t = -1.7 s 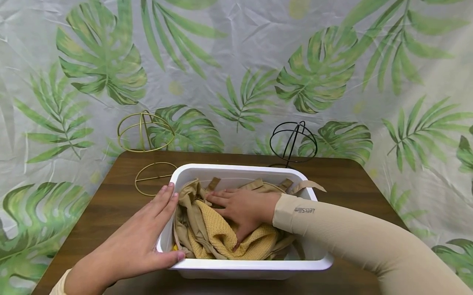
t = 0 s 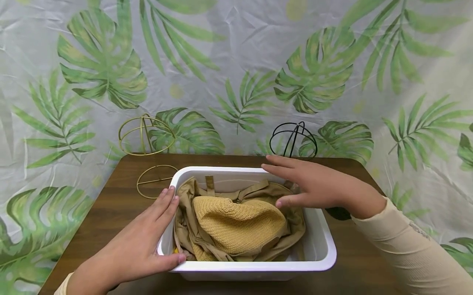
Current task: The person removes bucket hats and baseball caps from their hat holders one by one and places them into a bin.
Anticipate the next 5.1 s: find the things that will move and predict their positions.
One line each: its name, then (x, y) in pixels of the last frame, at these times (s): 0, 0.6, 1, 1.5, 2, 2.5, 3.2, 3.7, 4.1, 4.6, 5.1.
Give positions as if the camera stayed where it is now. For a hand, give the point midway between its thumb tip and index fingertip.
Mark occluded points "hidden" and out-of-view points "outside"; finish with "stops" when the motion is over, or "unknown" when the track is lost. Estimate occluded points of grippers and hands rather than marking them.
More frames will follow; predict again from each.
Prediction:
yellow knit bucket hat: (238, 224) (238, 224) (238, 224) (238, 224) (243, 232) (246, 234) (247, 233) (251, 231) (248, 227) (245, 221) (245, 221)
khaki fabric hat: (188, 218) (188, 218) (188, 218) (188, 218) (188, 218) (204, 236) (207, 236) (207, 236) (196, 226) stops
left hand: (186, 223) (186, 224) (187, 223) (229, 204) (252, 227) (254, 240) stops
right hand: (273, 185) (315, 217) (317, 223) (317, 227) (316, 226) (316, 226) (317, 227) (316, 227) (317, 227) (319, 223) (319, 217)

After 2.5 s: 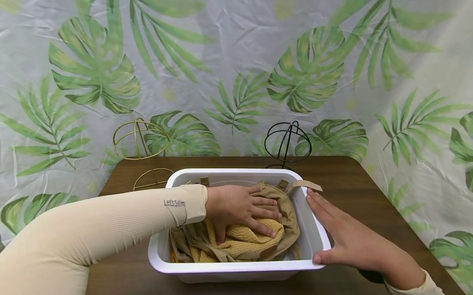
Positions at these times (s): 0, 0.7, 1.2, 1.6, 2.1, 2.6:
yellow knit bucket hat: (242, 234) (244, 234) (247, 232) (244, 228) (240, 222) (240, 222)
khaki fabric hat: (195, 236) (201, 237) (201, 237) (189, 227) stops
right hand: (311, 224) (312, 225) (311, 225) (312, 224) (314, 220) (314, 215)

